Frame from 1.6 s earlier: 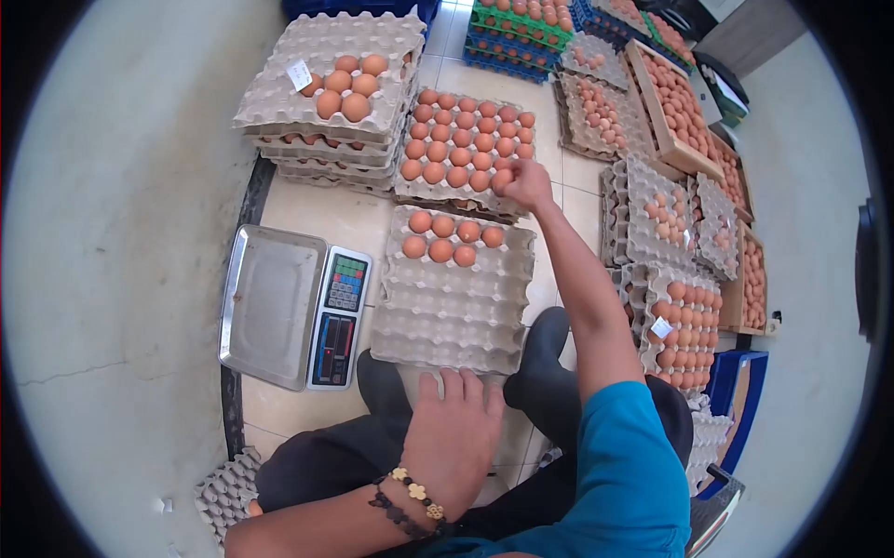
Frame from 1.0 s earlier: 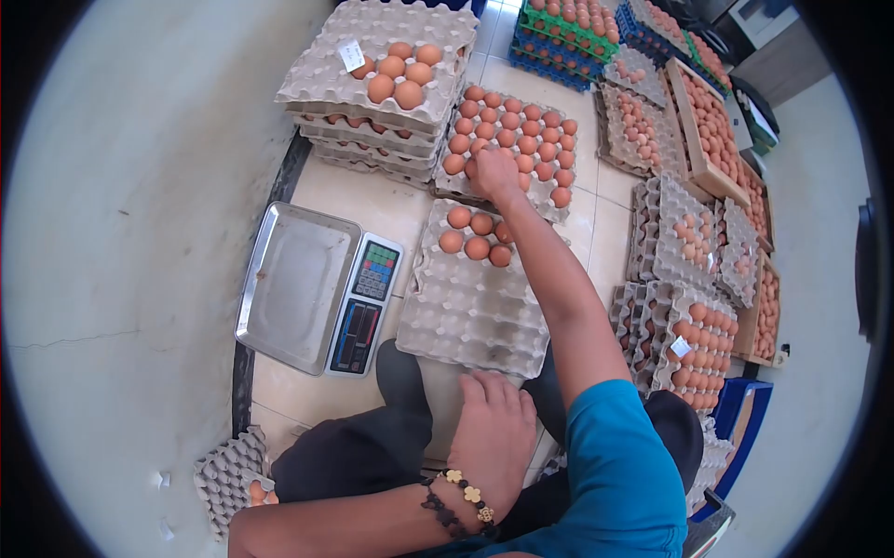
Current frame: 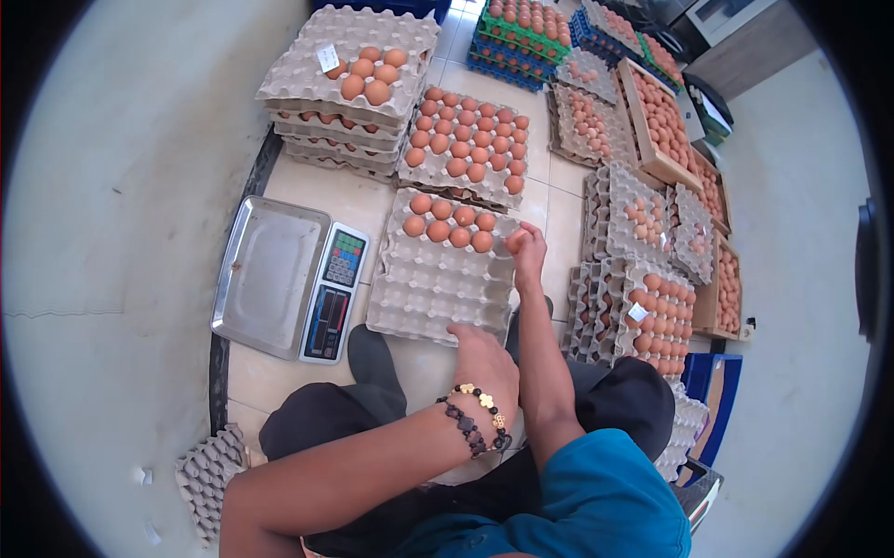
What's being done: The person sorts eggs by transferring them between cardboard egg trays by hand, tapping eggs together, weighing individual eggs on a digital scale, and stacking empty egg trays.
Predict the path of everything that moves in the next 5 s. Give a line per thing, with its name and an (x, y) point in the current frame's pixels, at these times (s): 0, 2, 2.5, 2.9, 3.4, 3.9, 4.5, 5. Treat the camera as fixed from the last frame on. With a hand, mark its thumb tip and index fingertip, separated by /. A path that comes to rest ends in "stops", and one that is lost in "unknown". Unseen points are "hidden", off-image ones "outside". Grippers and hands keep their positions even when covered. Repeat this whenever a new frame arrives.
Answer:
brown egg: (413, 156) (412, 158) (439, 202) (404, 247) stops
brown egg: (439, 142) hidden hidden hidden hidden (462, 190) (470, 289) (464, 301)
brown egg: (419, 138) (419, 138) (419, 138) (419, 138) (418, 139) (450, 163) (462, 265) (458, 271)
right hand: (520, 231)/(523, 223) (408, 152)/(429, 153) (434, 212)/(440, 198) (408, 255)/(404, 241) (419, 151)/(427, 133) (449, 167)/(450, 156) (503, 276)/(475, 246) (501, 301)/(480, 267)

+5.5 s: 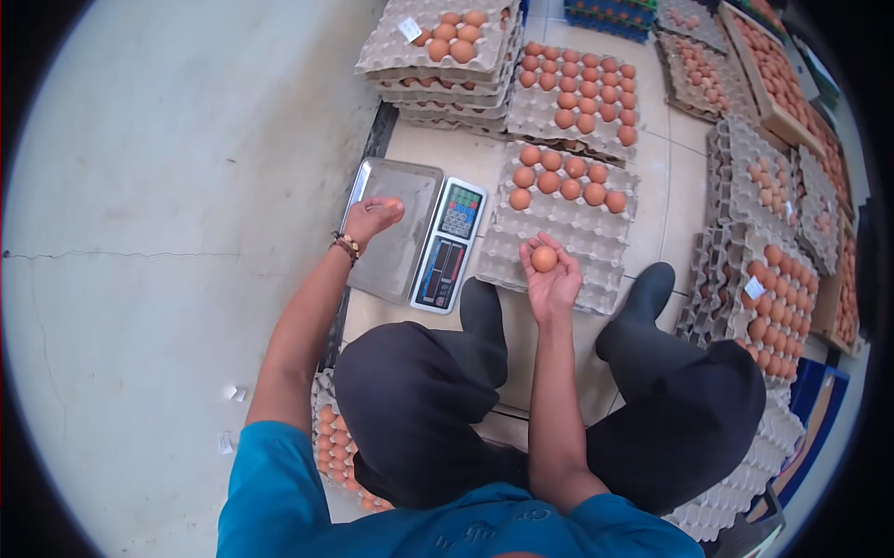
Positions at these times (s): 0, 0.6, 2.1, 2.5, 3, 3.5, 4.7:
brown egg: (543, 258) (486, 247) (380, 205) (380, 205) (380, 205) (380, 205) (297, 469)
brown egg: (394, 209) hidden (383, 239) (278, 408) (340, 502) hidden (320, 479)
left hand: (401, 205)/(393, 204) (426, 239)/(426, 207) (394, 246)/(385, 229) (294, 405)/(290, 389) (349, 498)/(337, 494) (320, 406)/(309, 393) (303, 467)/(290, 461)
right hand: (559, 249)/(542, 233) (475, 243)/(489, 231) (513, 246)/(506, 246) (526, 233)/(522, 230) (514, 244)/(511, 240) (516, 250)/(513, 246) (527, 229)/(526, 222)

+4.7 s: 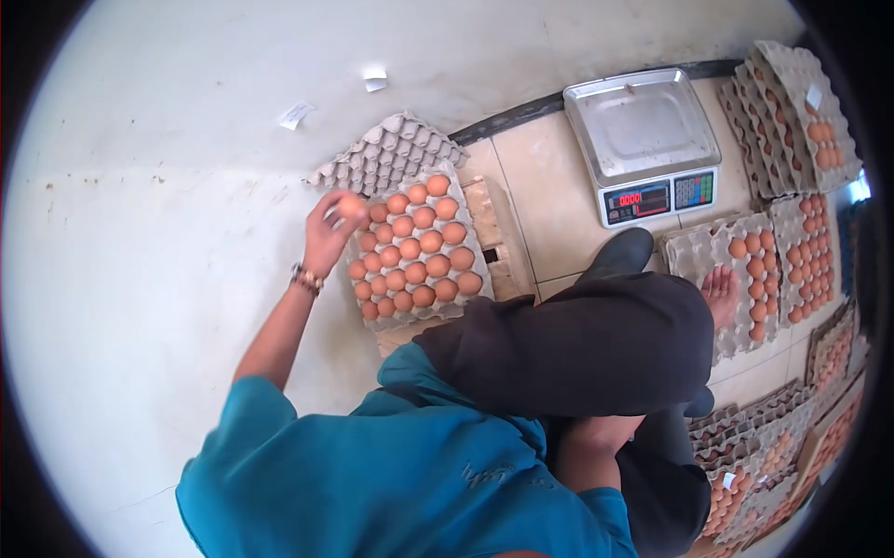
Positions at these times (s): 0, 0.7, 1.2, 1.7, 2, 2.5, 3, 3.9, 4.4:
brown egg: (808, 317) (808, 317) (798, 315) (799, 327) hidden hidden hidden (689, 202) (663, 139)
brown egg: (797, 276) (797, 276) (797, 276) (797, 276) (798, 277) (793, 271) (685, 196) hidden hidden
left hand: (365, 215)/(354, 194) (347, 246)/(337, 235) (393, 213)/(385, 195) (475, 196)/(472, 175) (422, 192)/(427, 183) (611, 191)/(622, 167) (696, 180)/(700, 193) (688, 186)/(691, 178) (671, 152)/(673, 132)
right hand: (734, 279)/(732, 271) (762, 302)/(762, 299) (798, 308)/(795, 326) (806, 315)/(803, 307) (794, 284)/(802, 284) (791, 274)/(789, 273) (723, 227)/(708, 218) (682, 202)/(699, 193) (701, 228)/(705, 225)

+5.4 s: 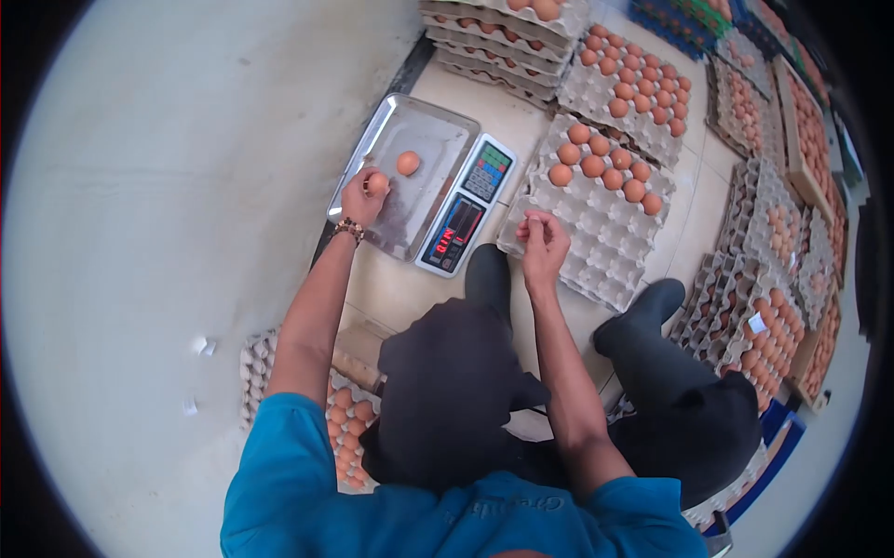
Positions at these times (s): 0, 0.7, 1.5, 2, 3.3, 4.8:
brown egg: (408, 163) (408, 163) (408, 163) (408, 163) (500, 185) (636, 255)
brown egg: (377, 183) (286, 464) (292, 437) (292, 436) hidden hidden
empty cardboard egg tray: (735, 488) hidden hidden hidden hidden (709, 519)
left hand: (385, 188)/(377, 171) (288, 463)/(277, 457) (293, 439)/(286, 432) (292, 438)/(284, 432) (496, 194)/(502, 167) (342, 358)/(339, 326)
right hand: (535, 215)/(526, 213) (533, 207)/(528, 200) (548, 229)/(541, 222) (550, 215)/(546, 209) (531, 204)/(542, 186) (687, 500)/(717, 501)

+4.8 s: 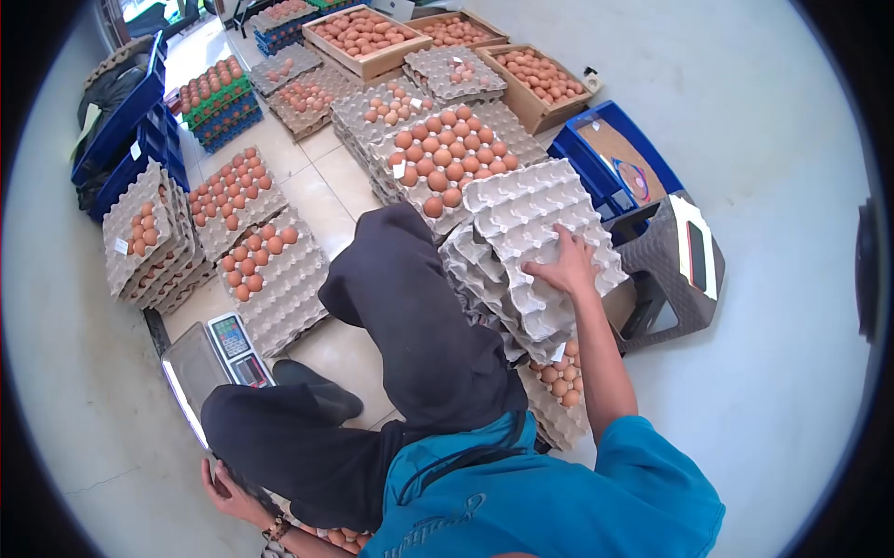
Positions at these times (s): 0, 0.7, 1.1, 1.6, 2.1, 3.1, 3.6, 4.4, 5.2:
empty cardboard egg tray: (545, 244) (326, 16) (100, 505) outside outside outside (352, 556) (353, 553) (326, 553)
left hand: (213, 468)/(204, 459) (182, 464)/(130, 441) unknown
right hand: (529, 270)/(561, 228) (402, 141)/(360, 47) (159, 485)/(122, 523) outside outside (329, 553)/(299, 533) (339, 541)/(309, 519) (347, 530)/(312, 506) (138, 413)/(125, 401)

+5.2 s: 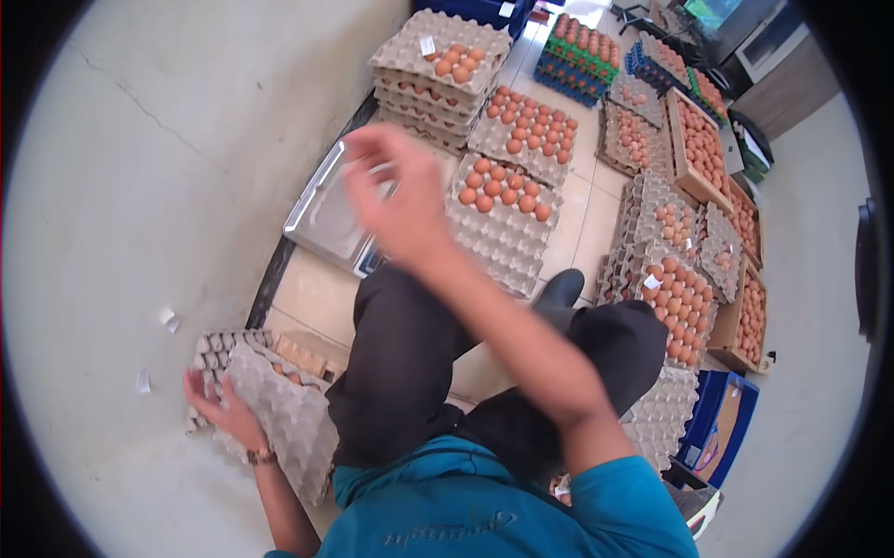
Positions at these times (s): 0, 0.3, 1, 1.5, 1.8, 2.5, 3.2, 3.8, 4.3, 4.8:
brown egg: (513, 145) (513, 145) (515, 137) (532, 132) hidden hidden (587, 146) (631, 167) (648, 165) (629, 165)
brown egg: (520, 133) (520, 133) (520, 133) (520, 133) (518, 133) (545, 101) (564, 131) (589, 125) (595, 128) (533, 121)
left hand: (223, 378)/(191, 371) (455, 198)/(446, 155) (519, 226)/(514, 220) (532, 231)/(527, 213) (537, 244)/(531, 224) (545, 253)/(537, 244) (547, 147)/(553, 117) (591, 119)/(603, 113) (584, 106)/(609, 108) (527, 103)/(548, 108)
right hand: (352, 182)/(352, 156) (540, 211)/(538, 201) (513, 141)/(522, 144) (536, 130)/(534, 130) (520, 130)/(524, 129) (547, 99)/(543, 104) (576, 120)/(561, 127) (637, 150)/(610, 137) (666, 161)/(638, 133) (638, 150)/(612, 146)

